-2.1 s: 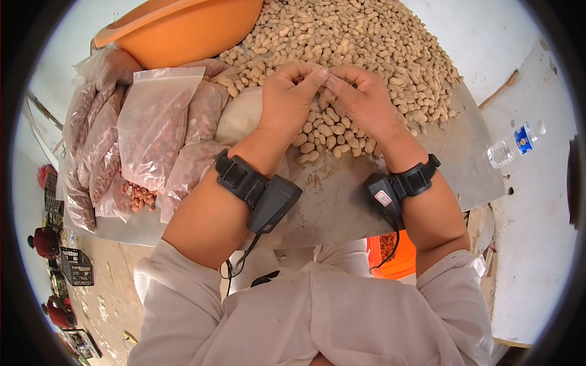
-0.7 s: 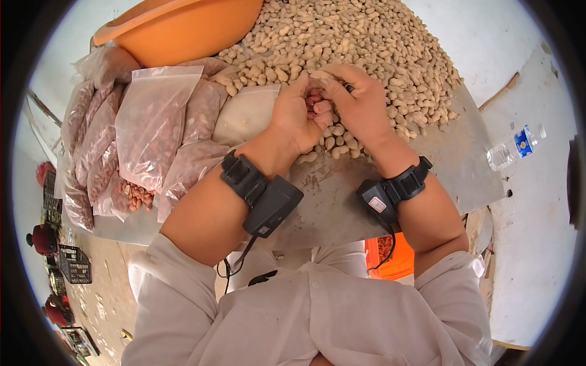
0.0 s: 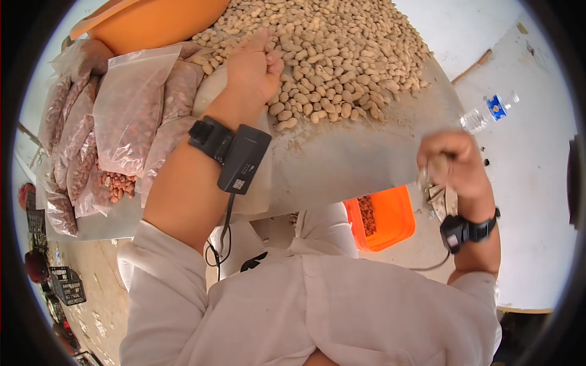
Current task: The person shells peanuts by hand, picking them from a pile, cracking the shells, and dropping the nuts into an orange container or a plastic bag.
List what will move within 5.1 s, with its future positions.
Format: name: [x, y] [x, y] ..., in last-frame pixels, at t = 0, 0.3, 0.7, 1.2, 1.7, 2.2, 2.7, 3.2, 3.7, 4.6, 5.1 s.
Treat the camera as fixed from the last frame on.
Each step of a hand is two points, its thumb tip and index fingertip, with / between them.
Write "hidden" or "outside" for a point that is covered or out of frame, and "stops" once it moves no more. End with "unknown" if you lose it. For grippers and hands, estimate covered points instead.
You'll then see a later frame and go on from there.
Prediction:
peanut pod: [423, 176] [418, 213] hidden hidden hidden hidden hidden hidden hidden hidden hidden
left hand: [262, 30]/[270, 34] [263, 33]/[269, 33] [258, 33]/[266, 33] [237, 20]/[248, 21] [238, 13]/[248, 14] [240, 14]/[248, 15] [287, 25]/[291, 22] [287, 28]/[288, 26] [285, 32]/[290, 35] [281, 33]/[290, 28] [276, 34]/[285, 34]
right hand: [428, 163]/[424, 160] [421, 212]/[420, 211] [424, 211]/[423, 211] [322, 64]/[319, 60] [312, 48]/[312, 47] [280, 42]/[292, 44] [303, 19]/[290, 19] [292, 37]/[286, 37] [292, 42]/[290, 50] [301, 31]/[293, 39] [298, 32]/[288, 39]

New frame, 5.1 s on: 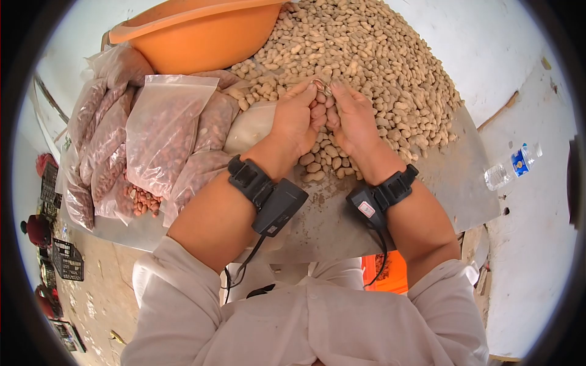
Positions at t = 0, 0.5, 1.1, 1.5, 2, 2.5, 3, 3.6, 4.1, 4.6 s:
peanut pod: [321, 84] [310, 88] [342, 67] [428, 270] hidden hidden hidden hidden hidden hidden
peanut pod: hidden hidden hidden hidden hidden [357, 93] [338, 87] [342, 88] [340, 92] [336, 93]
left hand: [314, 84]/[323, 85] [306, 93]/[305, 100] [316, 86]/[325, 90] [311, 79]/[318, 90] [314, 83]/[323, 91] [339, 93]/[341, 94] [338, 94]/[336, 88] [334, 90]/[336, 85] [341, 96]/[344, 92] [335, 90]/[337, 99]
right hand: [335, 84]/[325, 91] [322, 93]/[319, 86] [354, 76]/[346, 67] [435, 267]/[430, 263] [450, 239]/[436, 234] [358, 97]/[357, 75] [351, 88]/[347, 78] [351, 86]/[347, 83] [340, 95]/[335, 93] [337, 103]/[333, 99]

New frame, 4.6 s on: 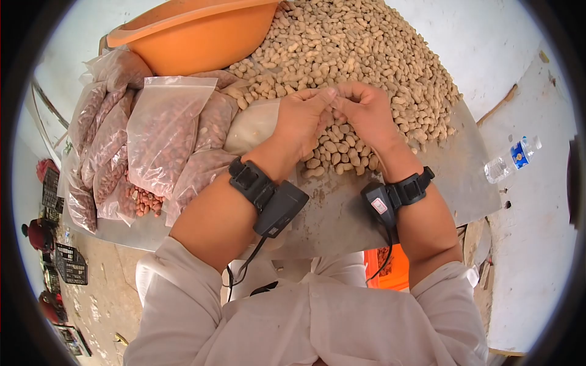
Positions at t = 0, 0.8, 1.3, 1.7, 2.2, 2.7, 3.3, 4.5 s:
peanut pod: [333, 90] [321, 93] [387, 97] [445, 259] hidden hidden hidden hidden
left hand: [332, 86]/[334, 95] [312, 91]/[319, 95] [302, 79]/[309, 90] [299, 74]/[306, 94] [301, 81]/[311, 92] [303, 80]/[311, 87] [304, 80]/[309, 87] [319, 80]/[323, 84]
right hand: [334, 99]/[330, 95] [332, 101]/[328, 88] [411, 91]/[400, 77] [448, 260]/[447, 252] [437, 161]/[434, 153] [396, 99]/[390, 91] [364, 99]/[367, 96] [349, 87]/[345, 84]

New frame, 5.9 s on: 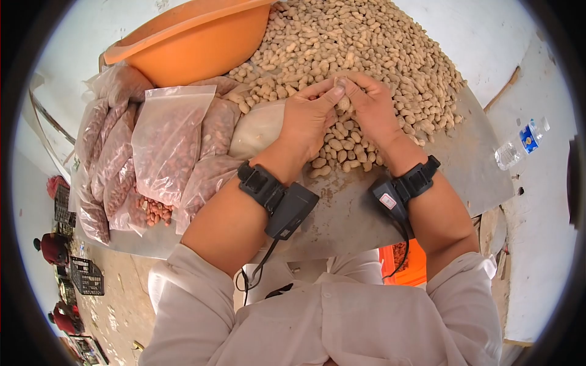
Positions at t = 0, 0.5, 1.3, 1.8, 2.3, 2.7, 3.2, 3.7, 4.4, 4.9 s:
peanut pod: [340, 83] [337, 84] [327, 95] [321, 92] [324, 94] [334, 80] [335, 78] [331, 85] stops
handful of red peanut kernels: hidden hidden hidden [315, 113] [317, 108] [319, 104] [321, 99] hidden hidden hidden
left hand: [340, 88]/[339, 82] [335, 86]/[336, 88] [317, 82]/[321, 89] [312, 89]/[319, 95] [316, 79]/[322, 84] [327, 84]/[329, 77] [346, 92]/[345, 88] [342, 88]/[340, 81] [335, 84]/[340, 83] [335, 88]/[339, 87]
right hand: [343, 82]/[335, 78] [342, 91]/[334, 80] [342, 84]/[333, 79] [336, 90]/[329, 81] [333, 90]/[328, 93] [339, 86]/[331, 82] [346, 84]/[342, 77] [344, 84]/[339, 79] [343, 85]/[335, 76] [344, 81]/[335, 71]

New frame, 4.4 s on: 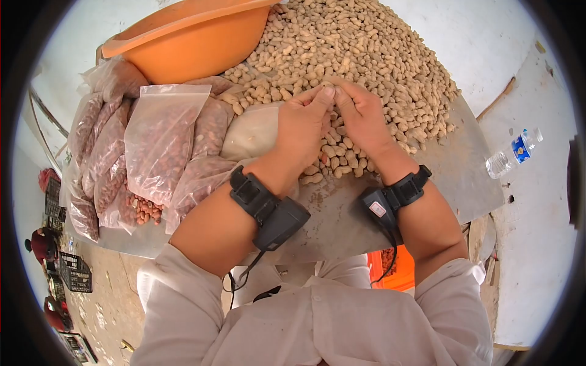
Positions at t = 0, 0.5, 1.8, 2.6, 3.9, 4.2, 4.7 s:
peanut pod: [328, 86] [325, 88] [324, 86] [325, 83] [305, 95] [314, 91] [372, 57]
handful of red peanut kernels: hidden hidden [311, 98] hidden [312, 118] [312, 117] [309, 113]
left hand: [330, 90]/[335, 89] [331, 94]/[334, 92] [336, 86]/[333, 96] [326, 88]/[334, 91] [308, 94]/[313, 100] [309, 92]/[319, 97] [304, 86]/[322, 89]
right hand: [338, 91]/[330, 81] [340, 88]/[331, 76] [347, 85]/[329, 79] [343, 84]/[329, 93] [329, 100]/[317, 88] [335, 96]/[327, 82] [382, 75]/[372, 56]

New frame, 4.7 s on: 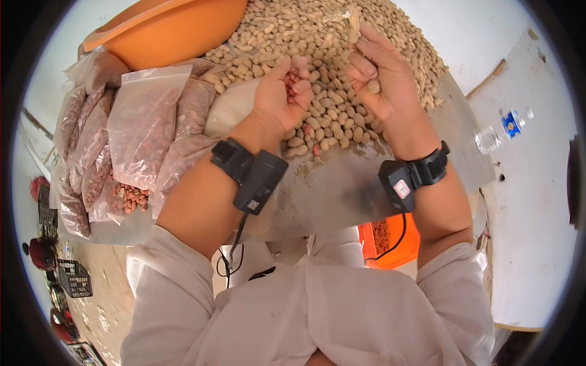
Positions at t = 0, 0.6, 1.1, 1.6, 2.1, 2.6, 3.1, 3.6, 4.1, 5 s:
peanut pod: [353, 26] [454, 146] [447, 229] hidden hidden hidden hidden hidden hidden hidden
peanut pod: [374, 86] [461, 195] hidden hidden hidden hidden hidden [341, 63] [326, 59] [304, 53]
handful of red peanut kernels: [291, 85] [286, 85] [280, 81] [276, 78] [273, 76] [273, 76] [290, 85] hidden hidden hidden
left hand: [285, 58]/[304, 61] [287, 59]/[299, 63] [276, 59]/[289, 61] [266, 54]/[281, 60] [259, 51]/[270, 60] [258, 52]/[274, 59] [275, 55]/[298, 64] [312, 63]/[318, 71] [319, 65]/[323, 63] [299, 52]/[304, 42]
right hand: [364, 42]/[354, 25] [458, 153]/[452, 139] [449, 235]/[450, 229] [386, 175]/[383, 166] [311, 132]/[311, 127] [323, 152]/[315, 146] [311, 88]/[310, 82] [358, 19]/[333, 19] [333, 33]/[319, 35] [318, 49]/[307, 47]

